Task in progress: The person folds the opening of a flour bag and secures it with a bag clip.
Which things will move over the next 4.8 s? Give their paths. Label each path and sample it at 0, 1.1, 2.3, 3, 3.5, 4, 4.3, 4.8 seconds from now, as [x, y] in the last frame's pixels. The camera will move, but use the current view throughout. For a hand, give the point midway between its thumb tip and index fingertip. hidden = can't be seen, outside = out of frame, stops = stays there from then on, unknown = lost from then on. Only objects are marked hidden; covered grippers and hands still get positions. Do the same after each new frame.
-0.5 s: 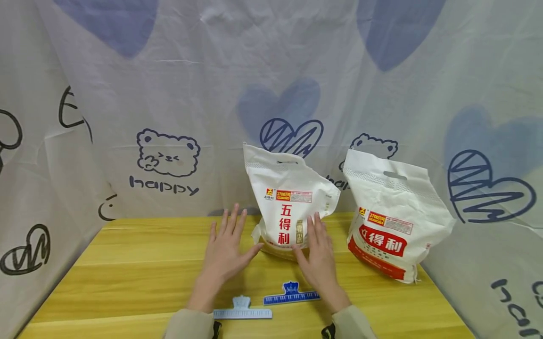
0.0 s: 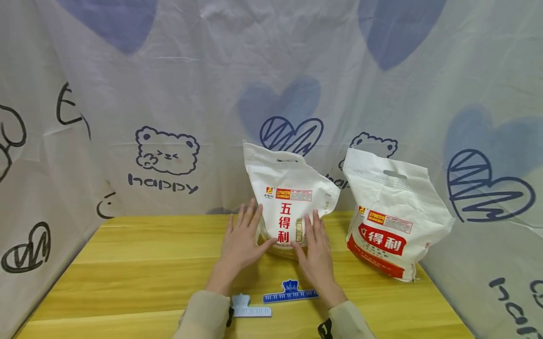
white flour bag with gold base: [289, 205] [287, 204] [247, 202] [211, 202] [190, 201] [173, 201] stops
left hand: [267, 218] [270, 217] [233, 219] [200, 220] [180, 220] [164, 221] stops
right hand: [296, 224] [299, 221] [267, 219] [236, 216] [218, 216] [203, 215] [199, 215] [205, 213]

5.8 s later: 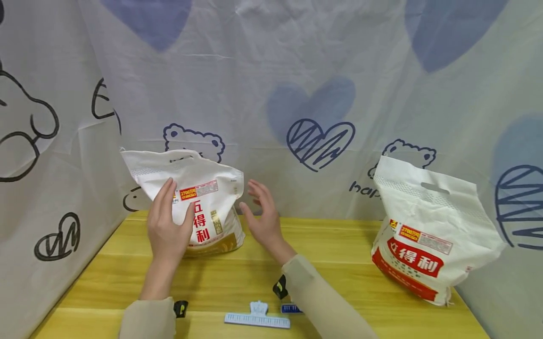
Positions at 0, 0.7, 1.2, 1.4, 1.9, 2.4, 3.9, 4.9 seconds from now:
left hand: [187, 192] [196, 164] [204, 155] [204, 157] [201, 159] [199, 166] [187, 182] [191, 189]
right hand: [244, 192] [242, 175] [239, 174] [238, 175] [236, 174] [237, 176] [231, 192] [224, 189]

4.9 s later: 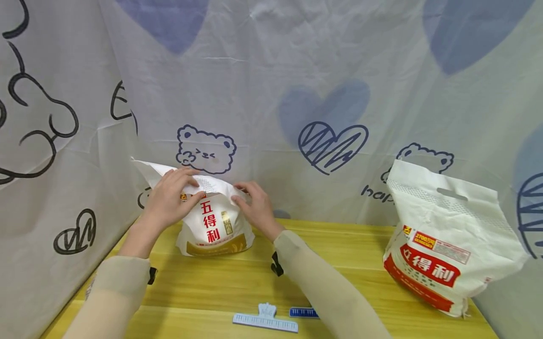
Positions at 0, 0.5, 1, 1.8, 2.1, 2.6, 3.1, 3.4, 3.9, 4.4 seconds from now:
left hand: [202, 189] [201, 174] [201, 172] [202, 171] [202, 172] stops
right hand: [234, 190] [235, 190] [237, 188] [238, 188] [240, 189] [250, 191] [261, 207] [264, 222] [261, 247] [256, 274]

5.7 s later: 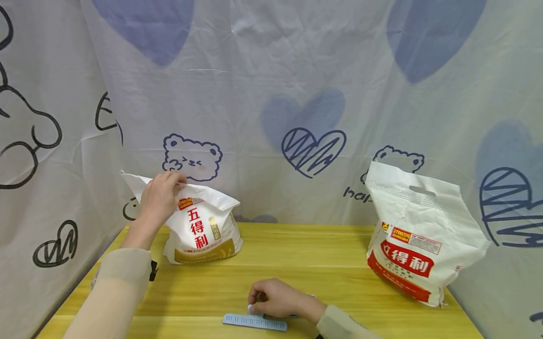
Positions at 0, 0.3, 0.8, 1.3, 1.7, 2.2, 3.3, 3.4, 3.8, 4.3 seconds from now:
light blue bag clip: [255, 321] [255, 322] [253, 319] [246, 303] [243, 281] [241, 251] [234, 209] [234, 206] [232, 195] [224, 183]
right hand: [249, 301] [249, 302] [248, 301] [246, 287] [246, 269] [247, 245] [244, 211] [243, 208] [239, 197] [234, 186]

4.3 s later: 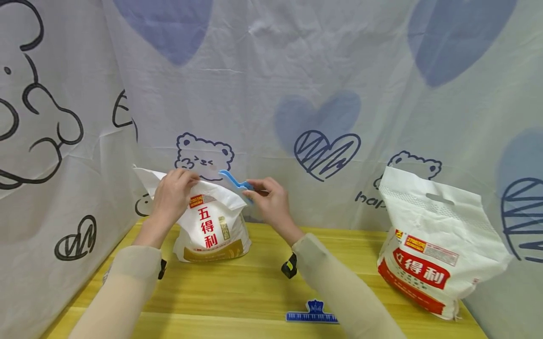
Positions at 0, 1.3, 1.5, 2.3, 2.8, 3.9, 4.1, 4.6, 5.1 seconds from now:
light blue bag clip: [236, 184] [225, 185] [223, 186] [217, 189] [218, 190] [227, 191] stops
left hand: [199, 180] [198, 179] [198, 178] [200, 179] [202, 180] [207, 177] [208, 179] [223, 190] [251, 205]
right hand: [245, 187] [232, 185] [231, 187] [226, 190] [225, 191] [246, 185] [254, 185] [279, 197] [312, 213]

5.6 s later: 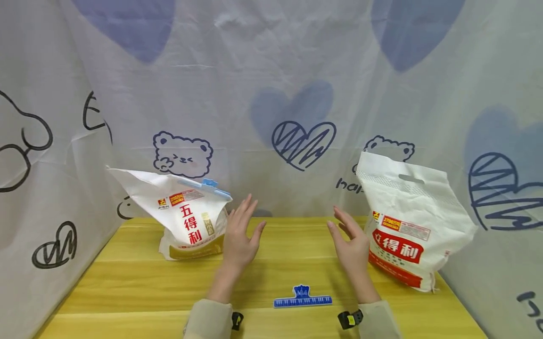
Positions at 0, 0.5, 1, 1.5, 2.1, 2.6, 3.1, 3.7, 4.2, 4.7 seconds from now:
white flour bag with red base: [410, 221] [410, 221] [410, 221] [410, 221] [410, 219] [410, 219] [406, 219] [383, 213] [358, 210] [327, 207]
left hand: [260, 210] [292, 218] [323, 222] [351, 221] [370, 218] [374, 217] [373, 218] [355, 217] [334, 215] [307, 213]
right hand: [328, 213] [364, 223] [412, 229] [435, 235] [433, 232] [420, 235] [423, 241] [404, 232] [379, 223] [349, 216]

